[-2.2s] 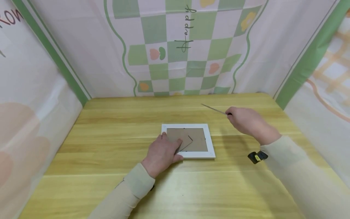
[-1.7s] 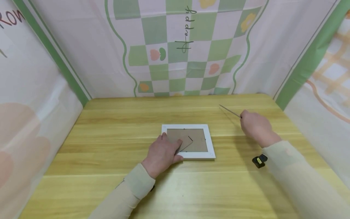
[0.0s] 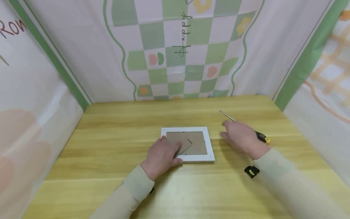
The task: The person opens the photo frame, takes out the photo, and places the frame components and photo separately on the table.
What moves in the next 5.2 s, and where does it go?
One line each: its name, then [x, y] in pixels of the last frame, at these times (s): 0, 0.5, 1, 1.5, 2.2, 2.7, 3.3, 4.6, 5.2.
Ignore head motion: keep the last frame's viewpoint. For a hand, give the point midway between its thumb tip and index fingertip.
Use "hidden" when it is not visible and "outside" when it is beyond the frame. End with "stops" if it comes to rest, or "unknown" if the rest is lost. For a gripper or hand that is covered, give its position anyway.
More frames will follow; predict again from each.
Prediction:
left hand: [189, 153] [185, 147] [188, 140] [187, 142] [185, 145] [183, 147] [183, 149] [184, 153] [187, 150]
right hand: [230, 129] [217, 151] [218, 152] [218, 148] [223, 144] [216, 146] [212, 145] [209, 141] [210, 145]

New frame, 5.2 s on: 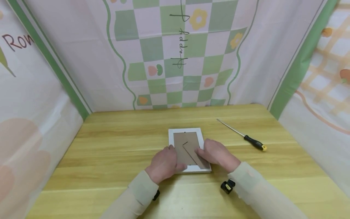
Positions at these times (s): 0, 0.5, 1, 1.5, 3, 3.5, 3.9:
white photo frame: [188, 150] [187, 150] [188, 150] [187, 150] [185, 145] [183, 145] [182, 144]
brown backing board with stand: [187, 149] [187, 149] [187, 149] [187, 149] [184, 142] [183, 141] [181, 139]
left hand: [185, 157] [186, 157] [186, 157] [186, 157] [209, 158] [206, 154] [200, 150]
right hand: [208, 152] [208, 153] [208, 154] [208, 153] [200, 145] [198, 142] [200, 137]

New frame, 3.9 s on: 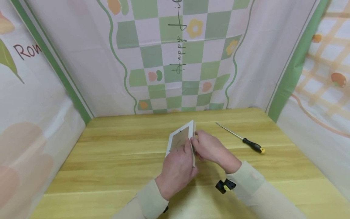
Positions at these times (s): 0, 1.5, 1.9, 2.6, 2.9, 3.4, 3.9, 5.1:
white photo frame: [180, 146] [177, 143] [177, 142] [175, 142] [176, 144] [177, 146] [179, 147] [186, 152]
photo of a potted plant: hidden hidden hidden hidden hidden [177, 146] [179, 147] [187, 152]
left hand: [198, 151] [191, 148] [192, 147] [187, 145] [184, 145] [182, 144] [180, 143] [179, 153]
right hand: [198, 139] [194, 149] [189, 154] [190, 152] [189, 155] [190, 157] [196, 155] [209, 152]

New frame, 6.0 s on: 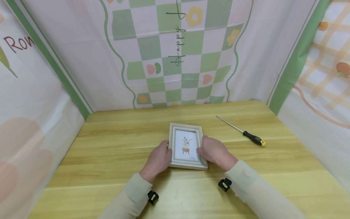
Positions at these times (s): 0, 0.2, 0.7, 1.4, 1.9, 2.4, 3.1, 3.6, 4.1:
white photo frame: [186, 145] [187, 146] [187, 146] [186, 146] [185, 146] [185, 141] [169, 137] [157, 139] [134, 141]
left hand: [177, 144] [178, 146] [178, 151] [178, 153] [177, 153] [176, 146] [162, 146] [148, 148] [127, 151]
right hand: [210, 145] [210, 145] [209, 152] [206, 150] [206, 148] [208, 140] [190, 139] [184, 137] [194, 140]

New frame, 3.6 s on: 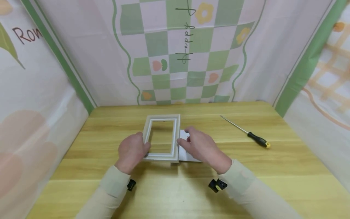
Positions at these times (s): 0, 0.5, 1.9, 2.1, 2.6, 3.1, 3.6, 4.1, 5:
white photo frame: [161, 137] [139, 137] [131, 143] stops
left hand: [152, 145] [131, 148] [121, 152] [123, 151] [151, 141] [186, 155] [190, 157] [191, 159] [193, 159]
right hand: [189, 135] [199, 139] [206, 142] [206, 142] [206, 142] [208, 142] [208, 146] stops

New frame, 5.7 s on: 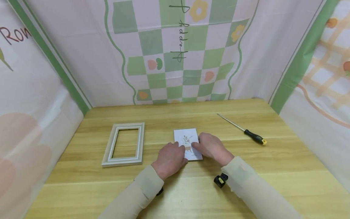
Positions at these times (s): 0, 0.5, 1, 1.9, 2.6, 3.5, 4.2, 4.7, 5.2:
clear plastic pane: hidden hidden [187, 142] [188, 141] [188, 140] [191, 138] [210, 133] [220, 138] [219, 141]
right hand: [203, 146] [202, 147] [200, 146] [204, 139] [204, 138] [206, 132] [226, 127] [234, 132] [235, 136]

